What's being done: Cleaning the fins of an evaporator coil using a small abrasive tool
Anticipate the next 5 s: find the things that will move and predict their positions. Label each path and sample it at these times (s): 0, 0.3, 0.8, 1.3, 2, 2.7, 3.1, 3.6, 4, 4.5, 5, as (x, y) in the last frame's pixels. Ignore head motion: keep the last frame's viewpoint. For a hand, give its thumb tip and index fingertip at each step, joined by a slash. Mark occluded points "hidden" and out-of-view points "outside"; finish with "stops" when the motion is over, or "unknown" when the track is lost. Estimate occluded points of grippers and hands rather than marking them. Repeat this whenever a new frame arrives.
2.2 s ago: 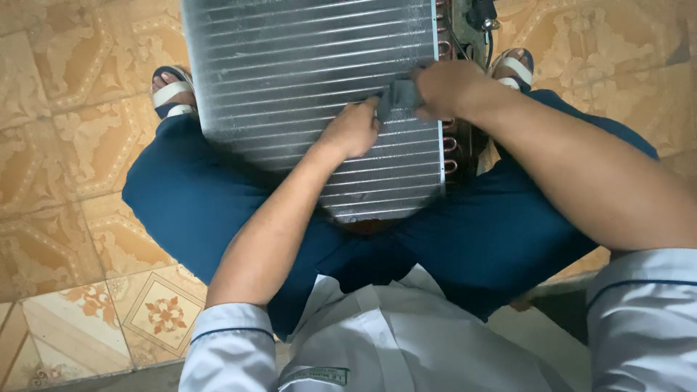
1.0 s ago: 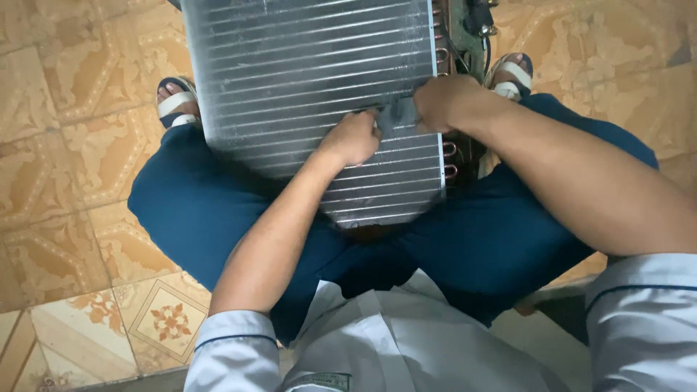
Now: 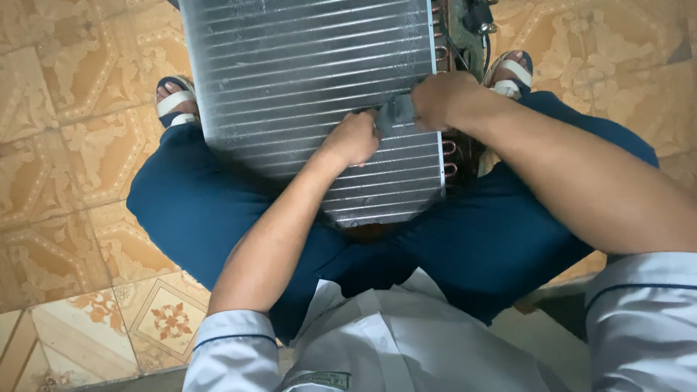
gray abrasive pad: (402, 109) (402, 110) (401, 110) (400, 110) (398, 112) (401, 84) (408, 102) (401, 107) (401, 110) (401, 104) (404, 103)
small dark gray abrasive piece: (382, 120) (383, 121) (381, 119) (382, 120) (382, 123) (372, 101) (364, 107) (376, 118) (380, 119) (377, 114) (377, 113)
left hand: (370, 135)/(377, 125) (370, 135)/(376, 131) (369, 133)/(375, 125) (374, 134)/(375, 125) (374, 138)/(374, 122) (359, 121)/(368, 93) (337, 135)/(351, 101) (363, 136)/(363, 111) (368, 134)/(369, 111) stops
right hand: (433, 122)/(443, 118) (432, 125)/(444, 124) (427, 125)/(443, 121) (419, 122)/(435, 116) (417, 119)/(435, 121) (422, 105)/(420, 79) (425, 119)/(418, 82) (424, 108)/(428, 98) (420, 111)/(430, 108) (419, 104)/(431, 99) (430, 107)/(444, 113)

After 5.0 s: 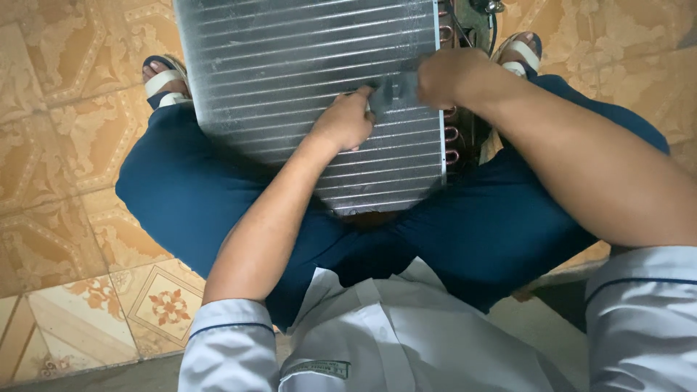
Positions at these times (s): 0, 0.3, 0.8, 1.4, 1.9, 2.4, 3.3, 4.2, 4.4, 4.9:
gray abrasive pad: (406, 88) (409, 69) stops
small dark gray abrasive piece: (378, 99) (366, 80) (371, 83) (383, 89) stops
left hand: (364, 118)/(371, 96) (348, 105)/(352, 76) (354, 107)/(357, 82) (371, 108)/(374, 80) (371, 107)/(376, 80) (373, 108)/(377, 79) (373, 107)/(376, 77) (368, 100)/(378, 73) (366, 104)/(376, 76) (367, 107)/(374, 78)
right hand: (433, 93)/(447, 99) (433, 76)/(440, 72) (447, 87)/(446, 70) (450, 90)/(452, 90) (442, 93)/(448, 87) (448, 93)/(448, 84) (439, 90)/(443, 74) (438, 85)/(449, 82) (436, 86)/(446, 75) (446, 85)/(443, 70)

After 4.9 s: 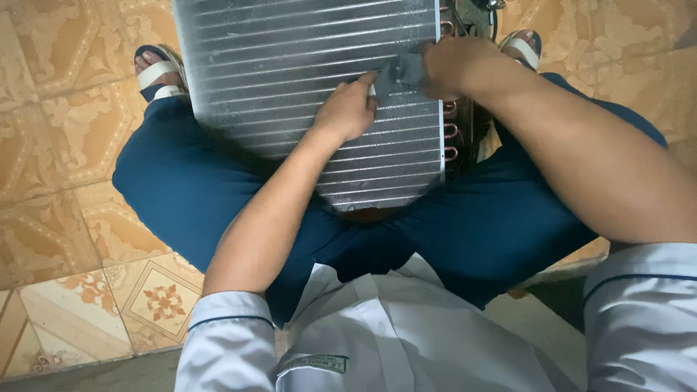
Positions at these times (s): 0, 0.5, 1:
right hand: (446, 83)/(443, 68) (444, 81)/(447, 86) (435, 81)/(436, 65)

